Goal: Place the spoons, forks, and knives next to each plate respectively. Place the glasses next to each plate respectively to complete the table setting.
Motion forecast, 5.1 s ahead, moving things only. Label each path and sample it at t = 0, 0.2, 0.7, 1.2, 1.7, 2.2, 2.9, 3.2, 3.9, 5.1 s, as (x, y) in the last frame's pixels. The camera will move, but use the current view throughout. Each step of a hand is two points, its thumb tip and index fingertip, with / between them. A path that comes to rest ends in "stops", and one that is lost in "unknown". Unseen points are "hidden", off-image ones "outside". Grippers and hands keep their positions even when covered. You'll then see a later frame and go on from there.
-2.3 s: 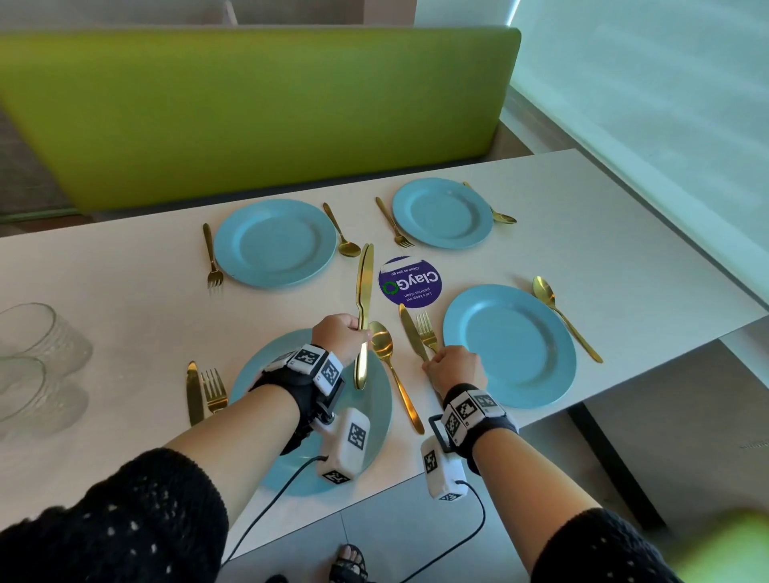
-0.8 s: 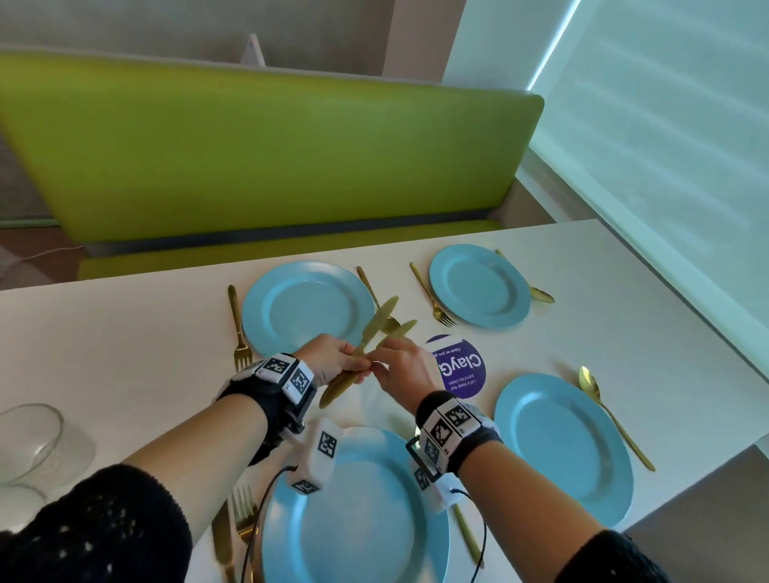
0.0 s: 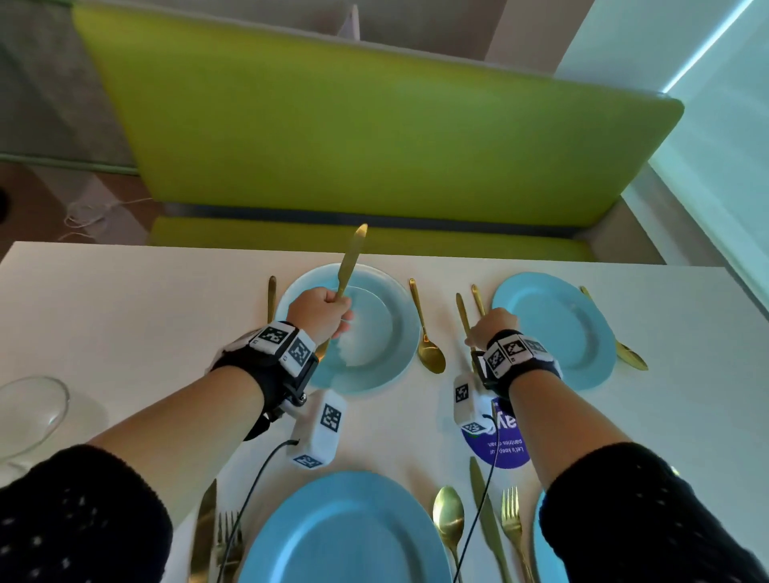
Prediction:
gold knife: (470, 340) (473, 330) (473, 325) (475, 328) (479, 336) stops
gold knife: (342, 288) (341, 289) (358, 293) (337, 304) (291, 372) (172, 469) (180, 350) (227, 342) (245, 331) (249, 341)
left hand: (344, 297)/(348, 305) (348, 293)/(349, 302) (364, 299)/(365, 308) (345, 311)/(346, 319) (273, 390)/(275, 387) (123, 497)/(152, 422) (11, 280)/(26, 275) (52, 278)/(53, 275) (116, 274)/(120, 273) outside
right hand: (468, 339)/(484, 337) (474, 325)/(482, 327) (483, 318)/(483, 323) (470, 318)/(481, 320) (281, 386)/(276, 372) (142, 490)/(134, 485) (184, 332)/(201, 335) (239, 326)/(255, 327) (261, 312)/(267, 317) (109, 506)/(153, 484)

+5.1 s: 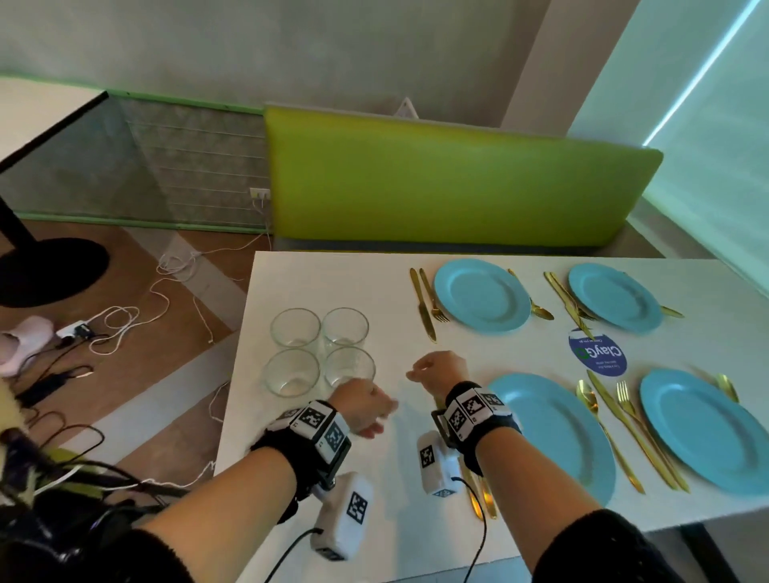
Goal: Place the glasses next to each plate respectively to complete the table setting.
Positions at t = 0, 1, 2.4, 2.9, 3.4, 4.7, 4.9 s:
clear drinking glass: (293, 375) (297, 384) (615, 295) (623, 303) (637, 317) (646, 341) (646, 341)
clear drinking glass: (350, 369) (362, 382) (710, 331) (714, 342) stops
left hand: (398, 401)/(389, 407) (317, 413)/(284, 376) (623, 318)/(593, 288) (635, 324)/(603, 296) (646, 339)/(619, 311) (556, 355)/(543, 343) (471, 376)/(467, 374)
right hand: (409, 372)/(417, 369) (343, 410)/(376, 374) (686, 331)/(723, 344) (692, 339)/(731, 355) (689, 344)/(733, 353) (645, 356)/(655, 348) (536, 360)/(539, 354)

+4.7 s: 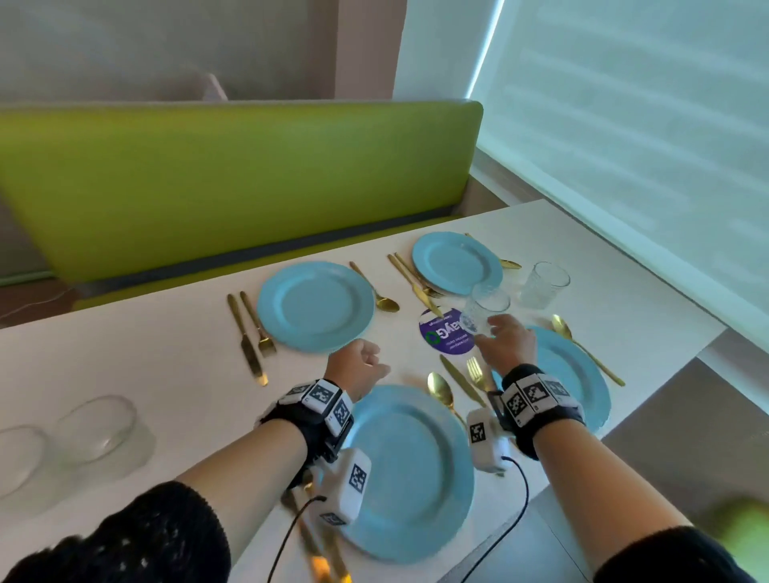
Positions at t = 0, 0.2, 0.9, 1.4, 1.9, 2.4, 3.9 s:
clear drinking glass: (19, 464) (19, 464) (18, 468) (29, 454) (199, 372) (280, 348) (308, 386)
clear drinking glass: (103, 434) (103, 434) (103, 436) (128, 417) (358, 333) (414, 333) (413, 334)
left hand: (387, 367)/(376, 353) (288, 433)/(280, 435) (57, 500)/outside (72, 479)/(11, 450) (226, 400)/(184, 362) (305, 372)/(267, 337) (325, 413)/(293, 372)
right hand: (476, 336)/(486, 321) (363, 384)/(369, 371) (93, 490)/(150, 409) (108, 464)/(155, 402) (337, 357)/(375, 333) (394, 352)/(433, 336) (437, 366)/(465, 325)

